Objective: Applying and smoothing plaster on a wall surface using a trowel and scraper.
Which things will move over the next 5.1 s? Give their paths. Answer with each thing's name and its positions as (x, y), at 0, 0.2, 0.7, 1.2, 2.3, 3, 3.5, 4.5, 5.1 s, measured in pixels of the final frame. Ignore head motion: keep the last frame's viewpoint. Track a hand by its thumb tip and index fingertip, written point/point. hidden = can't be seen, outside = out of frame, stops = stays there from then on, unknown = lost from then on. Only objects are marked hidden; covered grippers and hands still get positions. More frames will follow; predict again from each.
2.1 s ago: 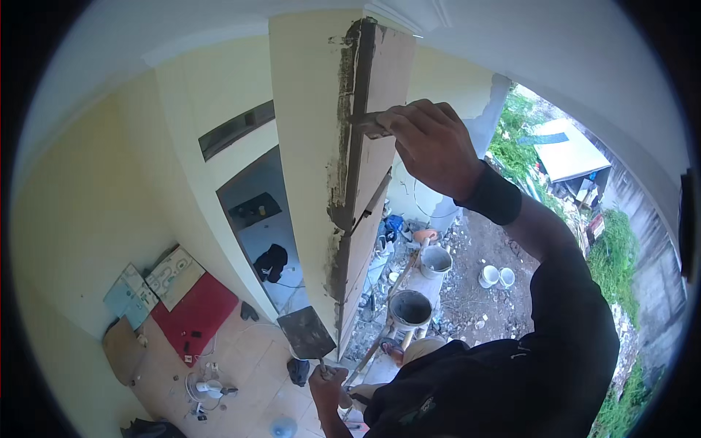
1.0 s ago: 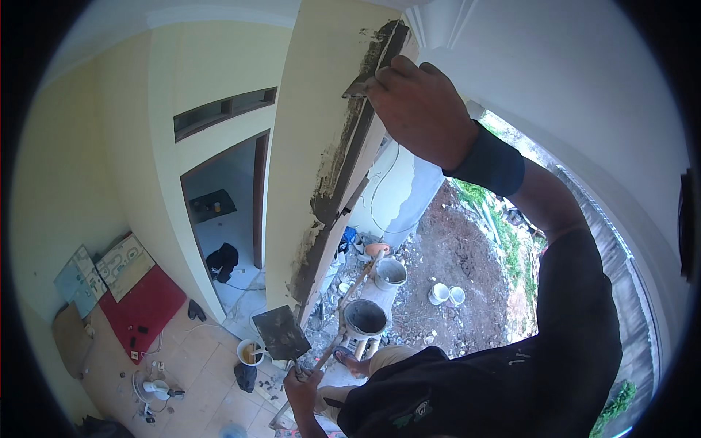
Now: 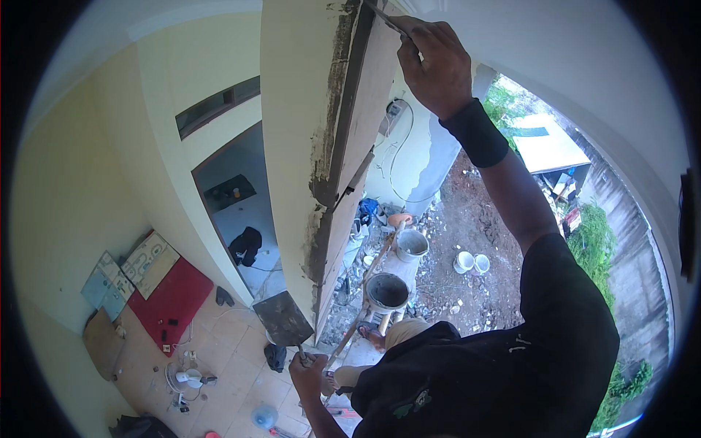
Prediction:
flat rectangular metal scraper: (387, 19) (355, 127) (353, 205) (356, 196) (354, 205) (320, 184) (330, 111) (362, 103) (416, 77)
square-bladed trowel with handle: (286, 322) (285, 326) (284, 332) (292, 331) (306, 317) (312, 322) (309, 321) (304, 312) (306, 311)
left hand: (324, 357)/(314, 361) (323, 359)/(315, 363) (324, 366)/(315, 368) (332, 364)/(324, 368) (322, 352)/(334, 365) (330, 354)/(344, 366) (326, 354)/(339, 364) (317, 347)/(327, 359) (319, 347)/(330, 359)
right hand: (408, 45)/(397, 26) (368, 147)/(356, 128) (369, 219)/(360, 206) (370, 206)/(359, 198) (362, 203)/(369, 196) (319, 175)/(328, 170) (332, 100)/(342, 95) (381, 112)/(384, 106) (424, 76)/(436, 78)

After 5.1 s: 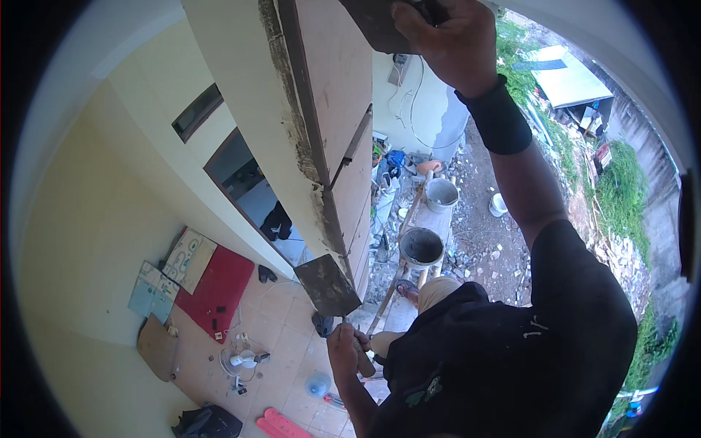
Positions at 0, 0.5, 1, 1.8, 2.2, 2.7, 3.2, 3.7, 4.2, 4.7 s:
flat rectangular metal scraper: (383, 22) (427, 162) (425, 195) (421, 226) (413, 235) (405, 250) (400, 259) (411, 241) (424, 220) (413, 162)
square-bladed trowel with handle: (330, 289) (350, 284) (380, 222) (373, 213) (367, 224) (369, 242) (358, 254) (369, 240) (376, 205) (374, 218)
left hand: (346, 324)/(358, 335) (362, 320)/(368, 333) (410, 254)/(398, 260) (411, 241)/(405, 245) (406, 248)/(399, 251) (401, 272)/(388, 268) (395, 289)/(381, 275) (401, 275)/(384, 267) (415, 234)/(408, 238) (408, 243)/(399, 255)
right hand: (392, 18)/(408, 17) (436, 158)/(435, 161) (434, 193)/(430, 189) (427, 224)/(421, 222) (429, 197)/(420, 198) (380, 139)/(344, 147) (381, 128)/(342, 134) (358, 160)/(342, 116) (433, 178)/(430, 179) (420, 160)/(410, 163)

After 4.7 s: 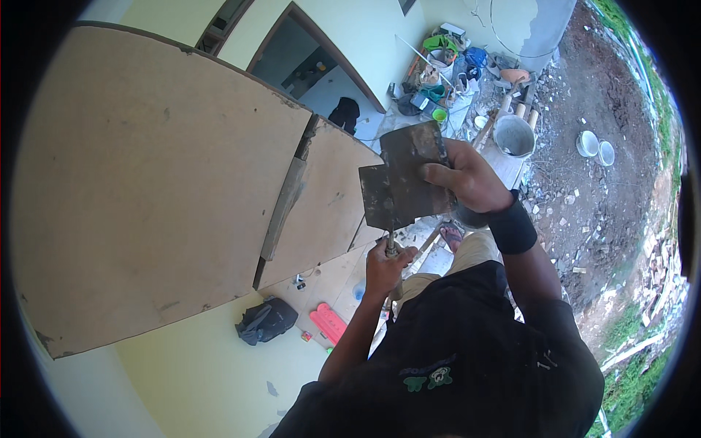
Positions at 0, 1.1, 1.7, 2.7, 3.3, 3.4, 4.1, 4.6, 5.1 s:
flat rectangular metal scraper: (416, 170) (352, 127) (327, 125) (383, 142) (451, 174) (451, 174) (479, 160) (479, 168) (441, 183)
square-bladed trowel with handle: (381, 204) (390, 216) (393, 218) (395, 212) (420, 197) (418, 197) (422, 188) (414, 176) (386, 189)
left hand: (413, 247)/(403, 253) (415, 263)/(404, 268) (418, 266)/(407, 272) (413, 257)/(408, 267) (405, 236)/(411, 253) (404, 236)/(410, 254) (410, 232)/(414, 251) (424, 224)/(434, 236) (404, 228)/(408, 233)
right hand: (427, 171)/(416, 166) (372, 136)/(345, 124) (339, 143)/(315, 133) (401, 145)/(394, 137) (454, 170)/(447, 164) (455, 170)/(449, 165) (482, 165)/(476, 155) (491, 175)/(489, 164) (465, 188)/(453, 172)

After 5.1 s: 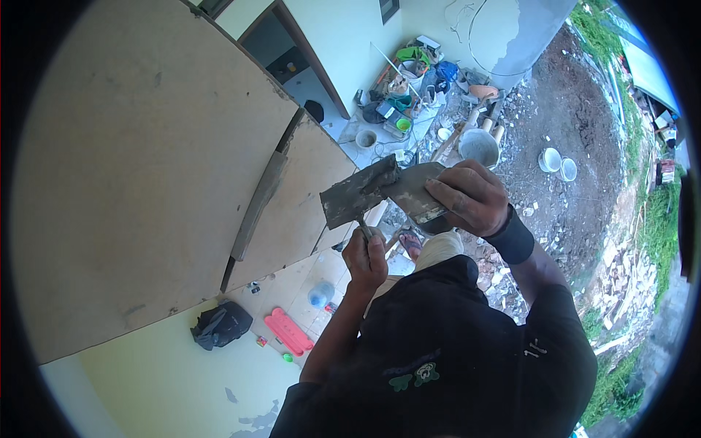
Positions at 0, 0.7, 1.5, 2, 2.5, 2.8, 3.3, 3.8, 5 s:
flat rectangular metal scraper: (418, 192) (326, 124) (303, 121) (299, 121) (298, 124) (283, 127) (324, 131) (384, 220) (278, 143)
square-bladed trowel with handle: (357, 195) (335, 246) (333, 244) (314, 251) (316, 253) (316, 253) (315, 256) (330, 226) (330, 258)
left hand: (374, 235)/(377, 239) (353, 277)/(355, 283) (352, 277)/(354, 284) (339, 286)/(347, 291) (340, 290)/(348, 295) (341, 288)/(349, 293) (335, 294)/(345, 300) (340, 278)/(347, 295) (336, 294)/(344, 303)
right hand: (440, 198)/(432, 182) (357, 111)/(340, 111) (322, 101)/(312, 100) (320, 115)/(312, 111) (314, 104)/(314, 105) (316, 96)/(318, 97) (342, 136)/(338, 128) (396, 221)/(391, 212) (286, 130)/(287, 121)

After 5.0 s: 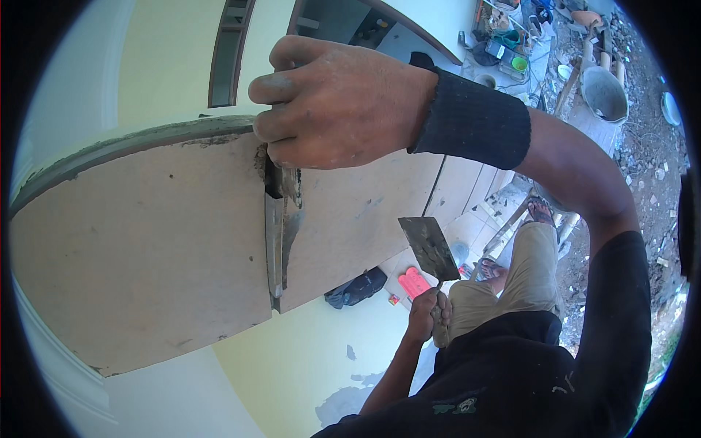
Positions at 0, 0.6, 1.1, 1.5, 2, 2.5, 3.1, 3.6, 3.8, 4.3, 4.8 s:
flat rectangular metal scraper: (287, 170) (302, 158) (462, 159) (506, 171) (546, 203) (443, 286) (343, 338) (332, 302) (318, 294) (305, 285) (300, 279)
square-bladed trowel with handle: (430, 252) (427, 258) (442, 246) (456, 242) (454, 253) (378, 288) (364, 306) (363, 293) stops
left hand: (432, 294)/(440, 305) (429, 296)/(437, 307) (442, 283)/(449, 297) (451, 283)/(457, 297) (447, 303)/(452, 312) (403, 329)/(416, 326) (386, 320)/(373, 307) (388, 312)/(390, 310) (386, 310)/(388, 307) (387, 311)/(391, 309) (389, 314)/(392, 312)
right hand: (295, 148)/(289, 138) (314, 141)/(324, 134) (477, 160)/(477, 150) (514, 177)/(515, 170) (556, 214)/(550, 191) (453, 300)/(445, 273) (346, 344)/(343, 330) (335, 312)/(342, 302) (318, 299)/(324, 293) (297, 285)/(316, 289) (297, 285)/(308, 277)

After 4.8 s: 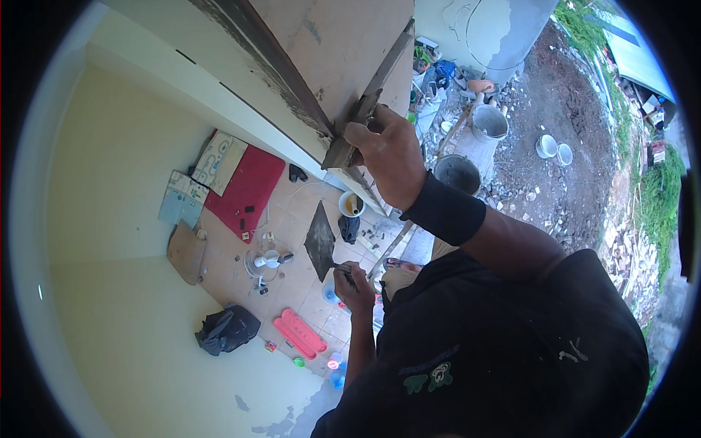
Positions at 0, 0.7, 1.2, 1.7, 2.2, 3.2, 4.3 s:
flat rectangular metal scraper: (349, 131) (368, 144) (339, 118) (363, 149) (340, 149) stops
square-bladed trowel with handle: (321, 244) (305, 251) (310, 247) (304, 250) (300, 254) (292, 264) (303, 260)
left hand: (354, 265)/(353, 267) (343, 274)/(345, 280) (347, 272)/(349, 276) (341, 276)/(345, 280) (339, 278)/(343, 282) (335, 284)/(338, 290) (344, 283)/(347, 287)
right hand: (352, 132)/(351, 137) (379, 150)/(367, 142) (332, 129)/(345, 136) (370, 151)/(357, 142) (345, 155)/(344, 155) (346, 157)/(336, 155) (340, 155)/(328, 150)

